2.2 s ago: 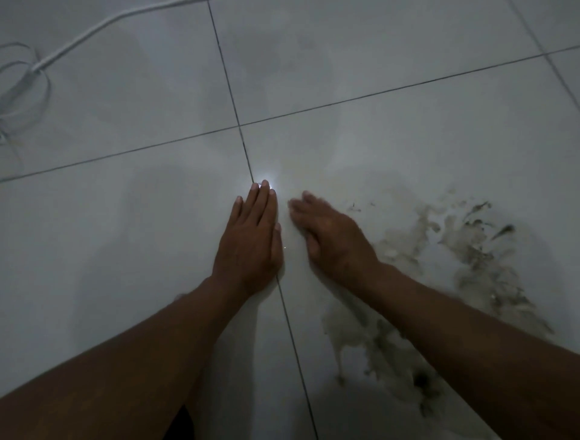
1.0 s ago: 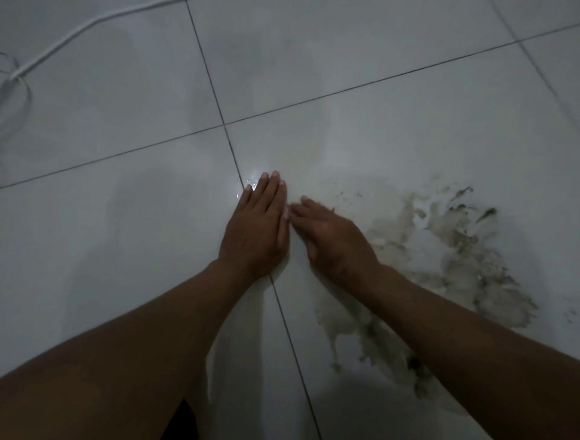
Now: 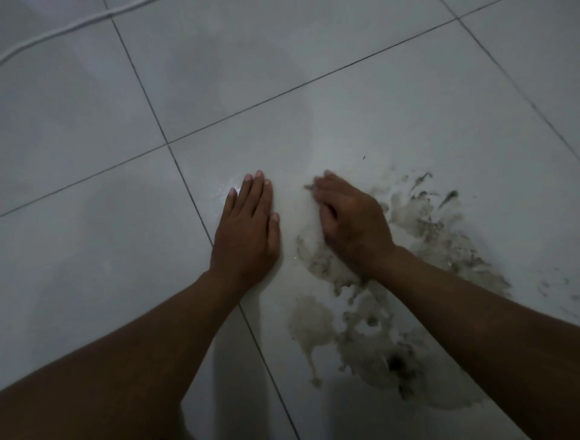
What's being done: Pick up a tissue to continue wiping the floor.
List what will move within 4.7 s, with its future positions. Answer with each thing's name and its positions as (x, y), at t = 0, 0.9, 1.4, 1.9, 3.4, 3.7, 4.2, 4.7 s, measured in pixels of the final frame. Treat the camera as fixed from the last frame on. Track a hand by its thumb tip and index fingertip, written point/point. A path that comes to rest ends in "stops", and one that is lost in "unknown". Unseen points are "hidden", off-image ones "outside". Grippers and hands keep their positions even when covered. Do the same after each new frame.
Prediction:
small soiled tissue wad: (313, 189) (372, 171) (384, 148) (352, 159) (417, 145) (448, 161) (506, 192) (567, 289)
left hand: (273, 213)/(265, 178) (322, 187)/(314, 155) (332, 179)/(326, 146) (330, 179)/(326, 147) (382, 166)/(382, 134) (390, 164)/(392, 134) (505, 181)/(515, 158) (533, 250)/(549, 229)
right hand: (327, 202)/(314, 185) (380, 179)/(370, 158) (385, 158)/(377, 145) (356, 173)/(346, 157) (417, 151)/(412, 142) (403, 148)/(399, 133) (514, 200)/(507, 190) (563, 308)/(572, 291)

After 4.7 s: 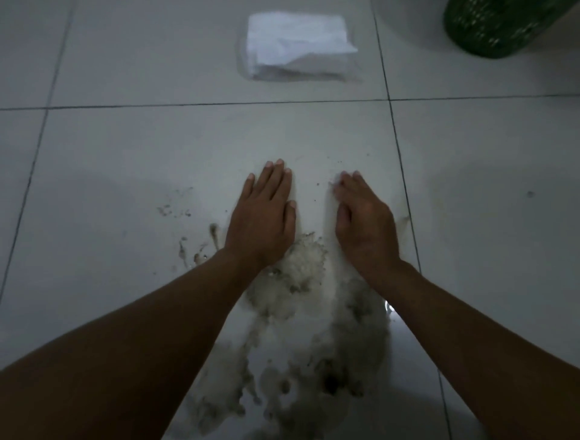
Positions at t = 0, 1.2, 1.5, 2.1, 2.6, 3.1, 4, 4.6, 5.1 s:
small soiled tissue wad: (336, 187) (346, 158) (350, 126) (271, 181) (279, 165) (265, 193) (192, 196) (198, 190) (210, 191)
left hand: (290, 200)/(284, 169) (318, 164)/(306, 132) (317, 164)/(307, 133) (260, 187)/(247, 159) (243, 198)/(232, 167) (235, 203)/(223, 168) (148, 237)/(133, 202) (140, 245)/(123, 210) (173, 230)/(158, 197)
right hand: (348, 201)/(339, 183) (352, 170)/(341, 158) (353, 133)/(346, 122) (279, 192)/(266, 184) (285, 172)/(278, 158) (273, 201)/(263, 184) (204, 208)/(192, 199) (208, 203)/(195, 189) (215, 203)/(208, 191)

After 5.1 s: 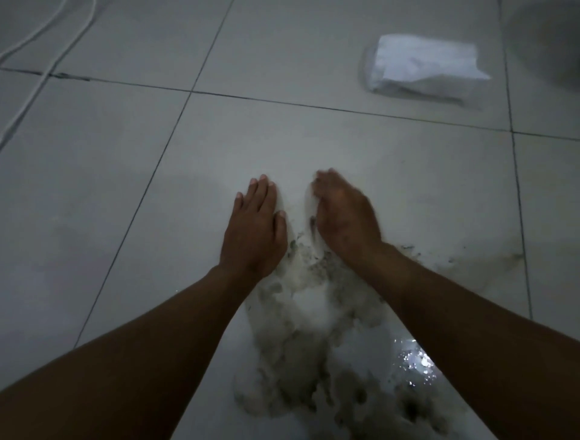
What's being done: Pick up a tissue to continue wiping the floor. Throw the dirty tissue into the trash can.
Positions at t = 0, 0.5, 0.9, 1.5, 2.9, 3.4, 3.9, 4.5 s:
small soiled tissue wad: (316, 185) (381, 188) (387, 166) (425, 198) hidden hidden hidden hidden
white tissue sheet: hidden hidden hidden hidden hidden hidden (446, 55) (460, 64)
left hand: (280, 213)/(270, 181) (330, 195)/(321, 165) (329, 197)/(320, 166) (388, 184)/(378, 157) outside (489, 10)/outside (411, 85)/(406, 28) (407, 87)/(404, 60)
right hand: (321, 197)/(312, 186) (388, 201)/(376, 187) (395, 177)/(384, 164) (428, 195)/(416, 179) outside (498, 48)/(496, 32) (445, 83)/(435, 72) (489, 77)/(478, 66)

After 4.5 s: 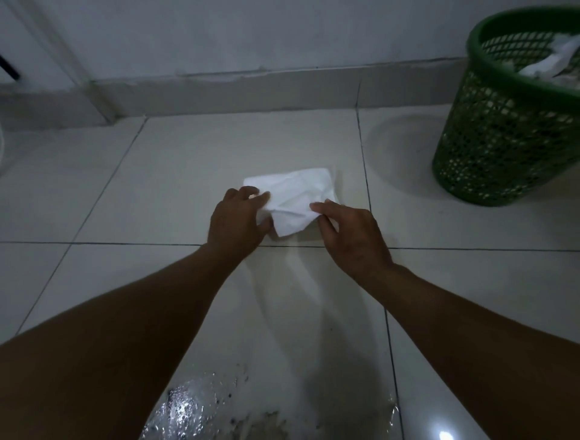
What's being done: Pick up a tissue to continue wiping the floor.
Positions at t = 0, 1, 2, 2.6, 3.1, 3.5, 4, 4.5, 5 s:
white tissue sheet: (295, 207) (306, 252) (144, 377) outside outside outside outside outside outside
left hand: (269, 220)/(264, 194) (267, 225)/(256, 183) (77, 429)/(102, 414) outside outside/(150, 438) outside outside/(151, 431) outside/(164, 418) (217, 346)/(216, 308)
right hand: (323, 216)/(313, 206) (332, 237)/(325, 248) (135, 422)/(141, 416) outside outside outside outside/(183, 430) outside/(202, 420) (240, 340)/(241, 312)

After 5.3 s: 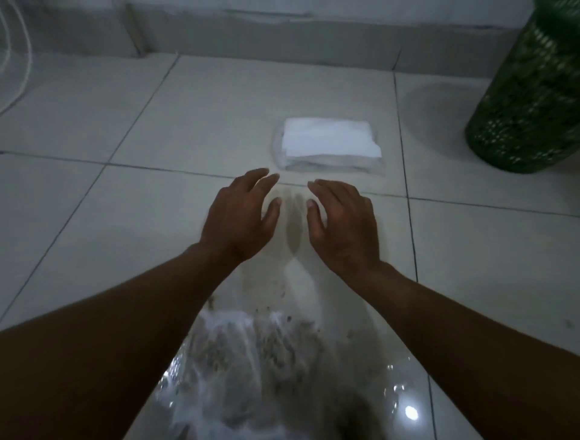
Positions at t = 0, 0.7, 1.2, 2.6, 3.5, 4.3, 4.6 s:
white tissue sheet: hidden (332, 139) (337, 151) (263, 189) outside outside outside
left hand: (277, 199)/(271, 173) (306, 161)/(296, 122) (297, 167)/(300, 131) (231, 210)/(220, 181) outside outside outside
right hand: (314, 202)/(314, 185) (326, 156)/(321, 144) (341, 166)/(335, 158) (269, 209)/(262, 207) outside outside outside

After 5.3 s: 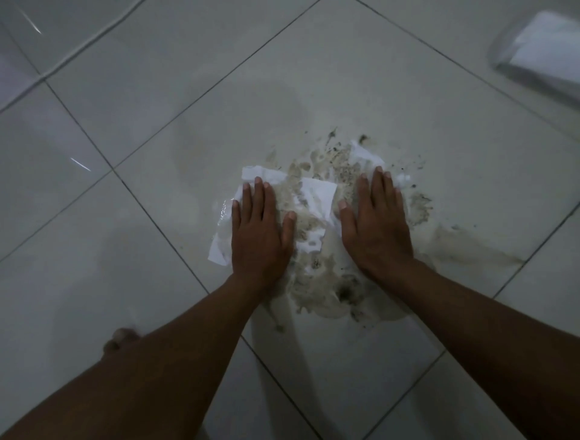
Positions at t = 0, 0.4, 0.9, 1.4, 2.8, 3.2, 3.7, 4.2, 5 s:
white tissue sheet: (376, 186) (351, 197) (336, 227) (316, 236) (275, 240) (299, 195) (304, 185) (310, 176) (293, 170)
white tissue sheet: (276, 216) (287, 214) (289, 213) (299, 208) (267, 239) (293, 193) (299, 185) (305, 177) (288, 172)
left hand: (289, 213)/(264, 182) (292, 220)/(271, 188) (281, 236)/(274, 204) (302, 226)/(302, 194) (245, 238)/(245, 208) (252, 226)/(245, 194) (271, 179)/(260, 150) (269, 178)/(259, 149) (253, 181)/(242, 154)
right hand: (346, 203)/(366, 175) (332, 205)/(340, 177) (322, 236)/(318, 199) (311, 239)/(309, 206) (263, 245)/(268, 212) (304, 201)/(301, 183) (322, 178)/(317, 146) (324, 179)/(318, 151) (301, 182)/(290, 165)

